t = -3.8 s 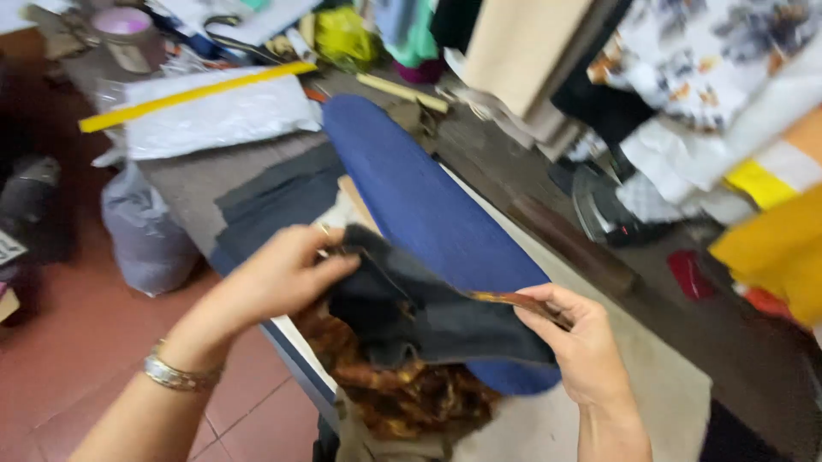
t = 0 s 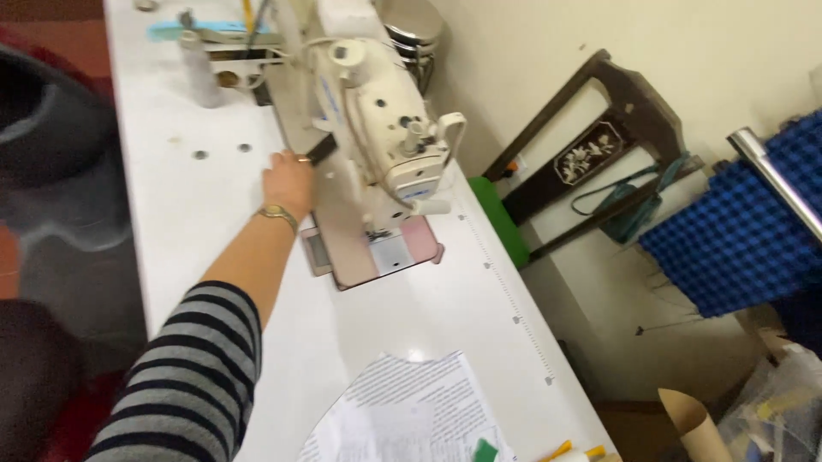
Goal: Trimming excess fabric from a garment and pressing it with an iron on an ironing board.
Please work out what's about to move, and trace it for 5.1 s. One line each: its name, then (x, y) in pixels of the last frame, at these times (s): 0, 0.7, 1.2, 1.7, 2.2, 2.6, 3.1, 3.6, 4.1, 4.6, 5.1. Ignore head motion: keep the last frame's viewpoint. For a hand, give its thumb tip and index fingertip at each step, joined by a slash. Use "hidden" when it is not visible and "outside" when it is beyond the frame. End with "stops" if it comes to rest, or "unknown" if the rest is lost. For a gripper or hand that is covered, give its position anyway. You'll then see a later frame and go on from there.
large green-handled tailor's scissors: (324, 148) (295, 178) outside hidden hidden hidden hidden hidden hidden hidden hidden
left hand: (303, 175)/(299, 165) (258, 225)/(248, 214) outside unknown

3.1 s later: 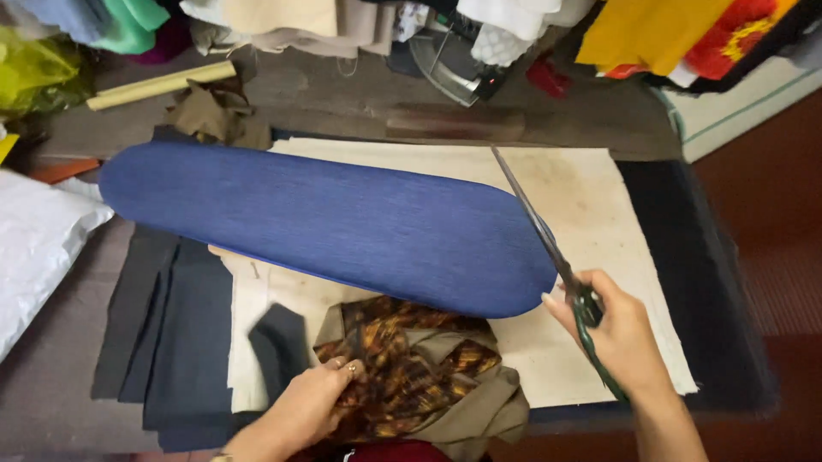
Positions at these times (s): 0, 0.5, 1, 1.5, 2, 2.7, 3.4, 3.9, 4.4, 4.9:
brown and orange patterned garment with black lining: (408, 375) (418, 282) (396, 270) (389, 276) (413, 257) (408, 276) (424, 280) (458, 268) (462, 278) (457, 282)
large green-handled tailor's scissors: (568, 282) (550, 215) (507, 193) (479, 197) (481, 195) (574, 210) (581, 273) stops
left hand: (360, 397)/(360, 378) (412, 215)/(386, 169) (317, 182)/(325, 185) (322, 202)/(335, 213) (408, 314)/(416, 302) (379, 250)/(351, 220) (397, 178)/(392, 168) (436, 218)/(418, 171) (434, 244)/(427, 248) (417, 233)/(415, 232)
right hand: (544, 304)/(562, 297) (492, 260)/(508, 226) (479, 259)/(486, 222) (482, 259)/(486, 222) (482, 255)/(487, 216) (567, 255)/(574, 225) (549, 257)/(542, 228) (486, 211)/(466, 193) (519, 206)/(501, 190) (517, 227)/(507, 193)

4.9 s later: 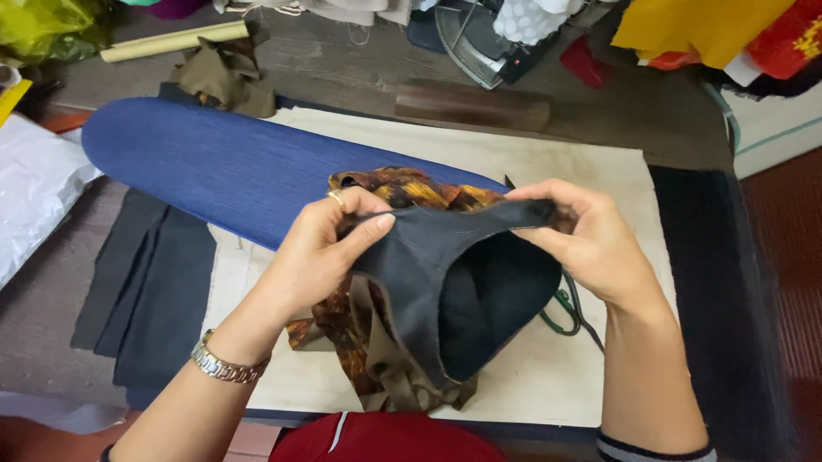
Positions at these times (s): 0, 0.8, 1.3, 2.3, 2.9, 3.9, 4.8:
large green-handled tailor's scissors: (565, 298) (565, 298) (565, 298) (565, 298) (565, 298) (565, 298) (650, 257)
left hand: (392, 223)/(393, 222) (346, 162)/(343, 156) (385, 242)/(398, 189) (349, 168)/(386, 168) (397, 247)/(353, 173) (389, 243)/(368, 191) (387, 246)/(382, 205)
right hand: (508, 230)/(503, 190) (495, 231)/(471, 227) (475, 236)/(483, 251) (501, 241)/(497, 238) (491, 233)/(495, 248) (584, 286)/(588, 264) (620, 314)/(624, 270)

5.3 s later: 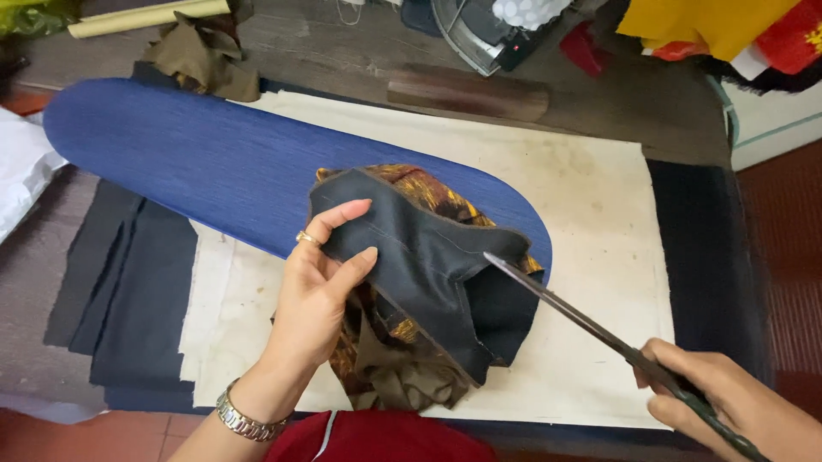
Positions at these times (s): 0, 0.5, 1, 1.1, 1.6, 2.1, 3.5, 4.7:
brown and orange patterned garment with black lining: (417, 282) (416, 278) (417, 281) (416, 281) (416, 279) (416, 281) (415, 265) (412, 269)
large green-handled tailor's scissors: (623, 349) (606, 369) (582, 366) (583, 363) (602, 345) (599, 347) (572, 343) (572, 348)
left hand: (374, 250)/(366, 204) (361, 255)/(359, 212) (379, 263)/(377, 222) (384, 257)/(395, 232) (402, 252)/(410, 236) (413, 260)/(399, 228) (431, 270)/(406, 220) (431, 271)/(397, 214)
right hand: (631, 389)/(641, 399) (629, 414)/(617, 419) (635, 418)/(600, 416) (629, 411)/(600, 414) (635, 380)/(594, 381) (615, 351)/(607, 385) (592, 392)/(578, 391) (603, 392)/(574, 391)

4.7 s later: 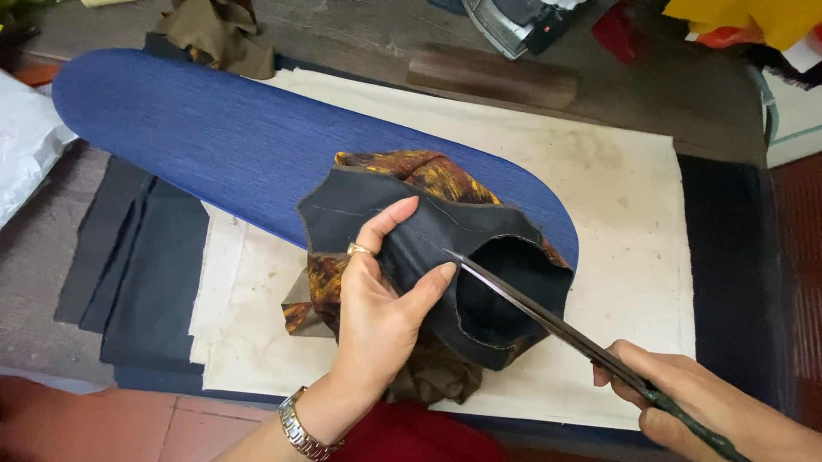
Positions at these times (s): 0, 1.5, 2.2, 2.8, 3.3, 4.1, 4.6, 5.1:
large green-handled tailor's scissors: (601, 357) (598, 353) (601, 356) (599, 355) (599, 356) (580, 343) (576, 337) (575, 335)
left hand: (451, 266)/(416, 204) (452, 268)/(418, 206) (450, 271)/(419, 207) (448, 275)/(420, 213) (448, 276)/(420, 213) (434, 268)/(414, 210) (434, 277)/(395, 205) (435, 277)/(395, 205)
right hand: (625, 400)/(591, 396) (605, 394)/(623, 407) (639, 407)/(623, 400) (598, 395)/(635, 406) (600, 396)/(637, 404) (602, 386)/(602, 393) (600, 377)/(596, 391) (612, 382)/(596, 382)

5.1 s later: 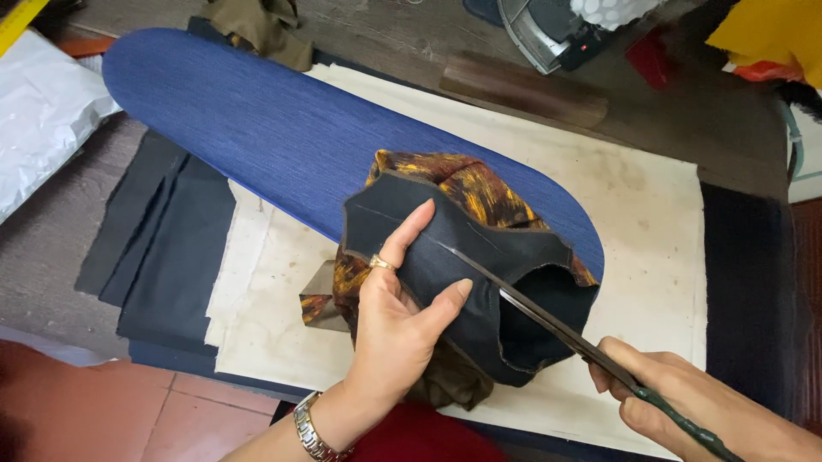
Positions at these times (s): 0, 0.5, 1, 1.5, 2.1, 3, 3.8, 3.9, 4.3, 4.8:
large green-handled tailor's scissors: (591, 352) (588, 348) (588, 349) (589, 352) (575, 346) (568, 341) stops
left hand: (468, 281)/(432, 206) (466, 283)/(415, 201) (467, 286)/(414, 201) (467, 288)/(414, 202) (432, 271)/(418, 209) (444, 282)/(408, 209) (410, 260)/(408, 210) (420, 265)/(404, 206) (432, 273)/(376, 198) (433, 275)/(409, 214)
right hand: (626, 402)/(610, 401) (618, 398)/(605, 402) (600, 395)/(612, 408) (590, 393)/(611, 410) (612, 393)/(597, 402) (580, 386)/(597, 400) (609, 393)/(595, 399) (604, 395)/(597, 400) (600, 393)/(592, 397) (604, 393)/(592, 395)

